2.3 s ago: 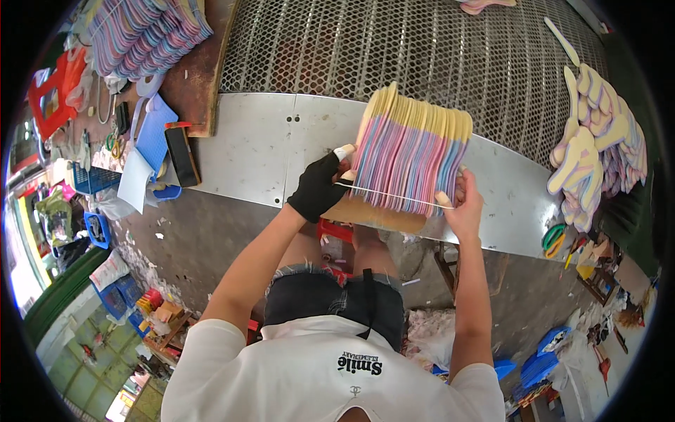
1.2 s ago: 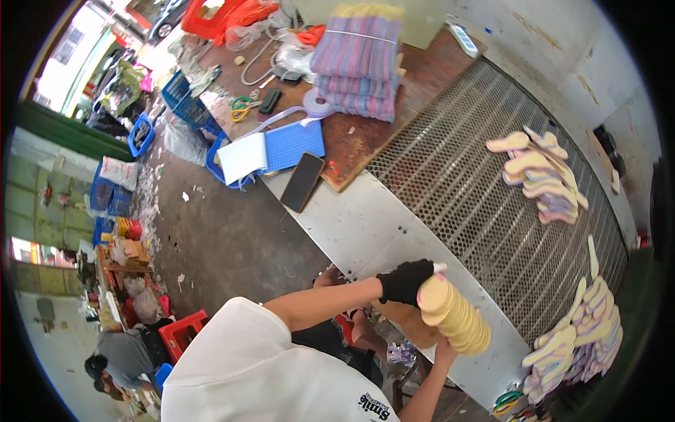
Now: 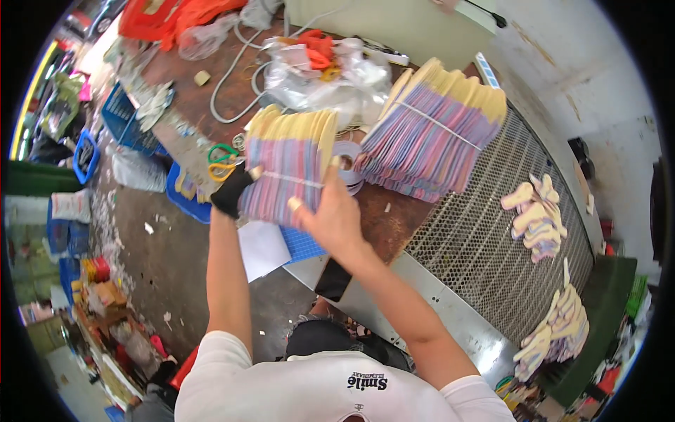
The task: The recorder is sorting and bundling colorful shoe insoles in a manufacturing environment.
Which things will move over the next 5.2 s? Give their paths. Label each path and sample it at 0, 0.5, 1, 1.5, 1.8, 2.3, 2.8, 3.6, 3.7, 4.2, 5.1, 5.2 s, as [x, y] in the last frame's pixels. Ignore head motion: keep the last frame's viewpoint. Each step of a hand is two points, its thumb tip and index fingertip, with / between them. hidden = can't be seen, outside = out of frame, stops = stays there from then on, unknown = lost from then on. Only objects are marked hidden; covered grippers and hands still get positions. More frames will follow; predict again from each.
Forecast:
tied bundle of insoles: [289, 167] [323, 99] [323, 99] hidden hidden hidden hidden hidden hidden hidden hidden hidden
pile of loose insoles: [538, 219] [538, 219] [538, 219] [538, 219] [536, 229] [543, 223] [550, 231] [483, 321] [480, 322] [479, 319] [473, 322] [473, 322]
left hand: [257, 168]/[264, 154] [266, 98]/[264, 87] [388, 180]/[390, 159] [528, 225]/[526, 210] [542, 209]/[538, 189] [544, 215]/[542, 198] [549, 237]/[551, 218] [484, 322]/[475, 300] [483, 319]/[477, 297] [453, 324]/[457, 306] [531, 234]/[535, 221] [532, 234]/[534, 221]
right hand: [297, 202]/[336, 163] [284, 164]/[313, 125] [453, 302]/[457, 295] [527, 288]/[526, 284] [536, 263]/[533, 266] [555, 229]/[548, 233] [552, 241]/[551, 237] [488, 340]/[499, 328] [490, 339]/[498, 329] [530, 302]/[529, 298] [558, 243]/[564, 232] [557, 244]/[563, 233]

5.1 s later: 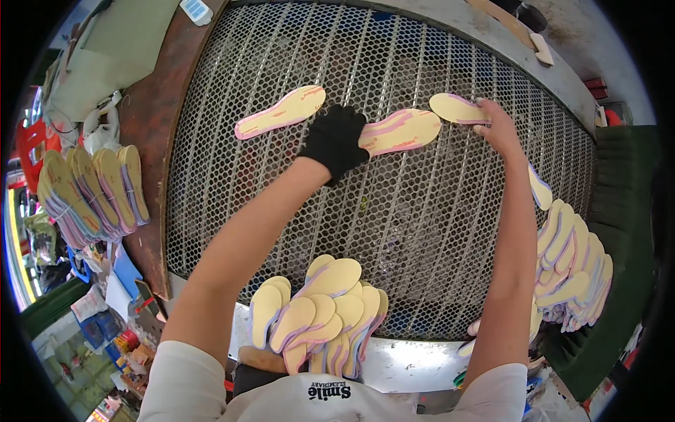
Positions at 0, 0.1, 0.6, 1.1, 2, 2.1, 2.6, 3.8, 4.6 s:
pink-edged yellow insole: [281, 113] [281, 113] [281, 113] [269, 112] [347, 316] [365, 377] hidden hidden hidden
thin stack of yellow insoles: [462, 110] [462, 112] [428, 165] [410, 169] [398, 344] [385, 399] [411, 369] [396, 380] [396, 380]
left hand: [361, 151]/[357, 123] [365, 148]/[356, 124] [362, 141]/[355, 118] [289, 114]/[277, 95] [340, 301]/[347, 283] [365, 353]/[381, 349] [265, 330]/[243, 302] [272, 321]/[257, 290] [269, 337]/[263, 309]
right hand: [476, 128]/[480, 103] [478, 130]/[482, 106] [418, 162]/[430, 155] [413, 175]/[419, 165] [398, 326]/[410, 311] [371, 373]/[390, 350] [415, 363]/[434, 363] [299, 353]/[315, 343] [282, 336]/[289, 333]

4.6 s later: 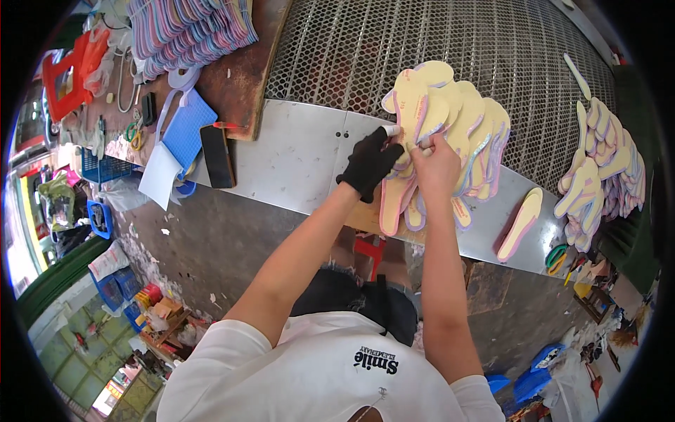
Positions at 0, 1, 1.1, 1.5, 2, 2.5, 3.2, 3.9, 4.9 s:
stack of pastel-edged insoles: hidden hidden hidden hidden [491, 189] [532, 242] [526, 209] [330, 163] [323, 170]
few purple-edged insoles: hidden hidden hidden hidden [410, 87] [339, 86] [356, 164] hidden hidden
left hand: [403, 152]/[391, 127] [369, 136]/[365, 136] [366, 139]/[363, 141] [373, 140]/[365, 137] [404, 105]/[391, 89] [326, 105]/[322, 78] [360, 164]/[356, 154] [340, 166]/[310, 149] [326, 172]/[284, 142]
right hand: [418, 152]/[424, 148] [414, 144]/[426, 137] [407, 148]/[418, 142] [391, 141]/[410, 133] [491, 187]/[498, 184] [516, 229]/[529, 230] [512, 217]/[524, 208] [358, 194]/[367, 178] [429, 193]/[467, 183]

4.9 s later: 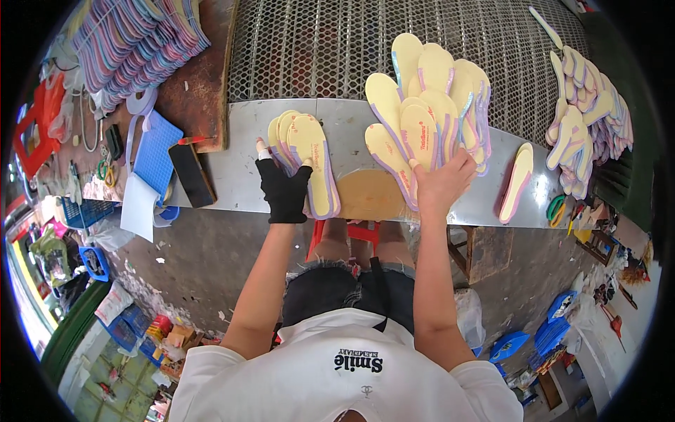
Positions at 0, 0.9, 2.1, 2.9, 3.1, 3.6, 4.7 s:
pile of loose insoles: [430, 118] [430, 120] [429, 121] [430, 118] [431, 117] [435, 116] [436, 103]
left hand: [306, 165]/[257, 142] [316, 164]/[277, 138] [371, 154]/[367, 143] [378, 144]/[372, 129] [376, 151]/[361, 125] [405, 176]/[381, 143] [389, 118]/[358, 90]
right hand: [420, 166]/[458, 150] [425, 164]/[449, 151] [440, 169]/[450, 148] [405, 183]/[424, 162] [403, 178]/[421, 162] [447, 160]/[470, 152] [438, 118]/[461, 99]

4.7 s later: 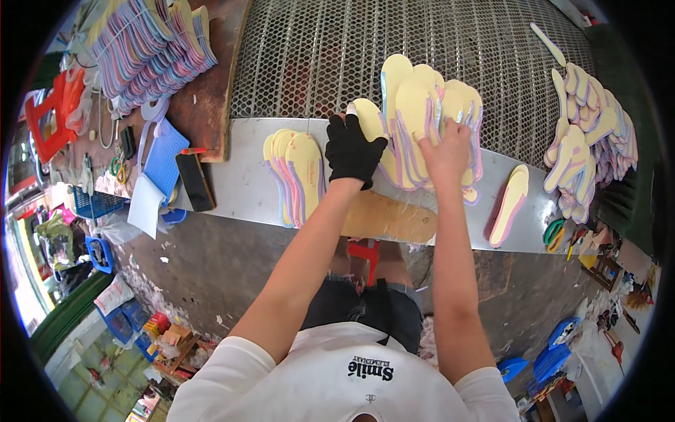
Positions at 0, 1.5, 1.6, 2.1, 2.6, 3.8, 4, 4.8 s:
pile of loose insoles: [424, 124] [447, 131] [447, 131] [447, 131] [447, 131] [447, 131] [452, 138] [400, 120]
handful of yellow insoles: hidden [384, 161] [388, 157] [412, 171] [413, 175] hidden hidden hidden
left hand: [377, 139]/[348, 112] [366, 129]/[360, 105] [368, 128]/[361, 107] [379, 208]/[377, 115] [296, 150]/[348, 115] [300, 170]/[270, 146] [395, 175]/[385, 137] [410, 126]/[381, 104]
right hand: [424, 139]/[449, 120] [406, 174]/[411, 159] [400, 172]/[403, 157] [384, 179]/[393, 151] [396, 166]/[394, 147] [405, 172]/[425, 156] [475, 148]/[491, 144] [392, 221]/[412, 196]

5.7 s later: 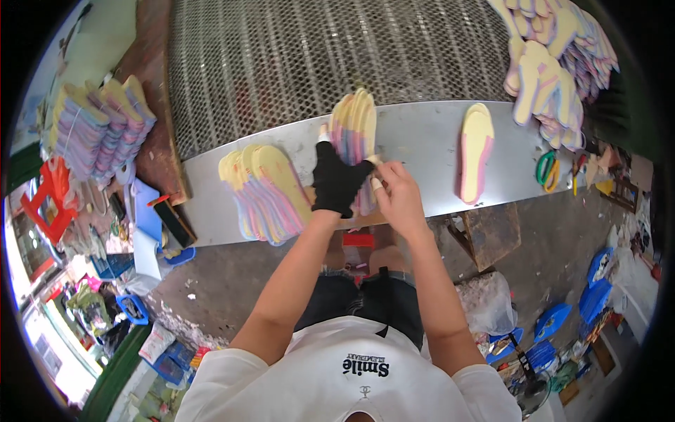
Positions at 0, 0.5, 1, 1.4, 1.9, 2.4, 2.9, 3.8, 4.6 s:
pile of loose insoles: [353, 142] [355, 143] [390, 128] [426, 150] [411, 122] [265, 165] hidden hidden hidden
thin stack of yellow insoles: [475, 153] [442, 145] hidden hidden hidden hidden hidden hidden hidden
stack of pastel-edged insoles: [266, 193] [266, 193] [266, 193] [266, 193] [266, 193] [255, 187] [279, 176] stops
left hand: [368, 160]/[329, 141] [368, 158]/[327, 138] [362, 164]/[355, 150] [324, 196]/[318, 170] [320, 210]/[317, 187] [292, 194]/[286, 174] [320, 166]/[316, 145] [397, 135]/[392, 119] [259, 197]/[234, 189]
right hand: [378, 184]/[381, 167] [427, 161]/[445, 151] [383, 169]/[412, 136] [402, 175]/[418, 148] [391, 156]/[412, 131] [299, 194]/[311, 165] [456, 86]/[454, 85] [531, 79]/[532, 73] [395, 131]/[391, 116]

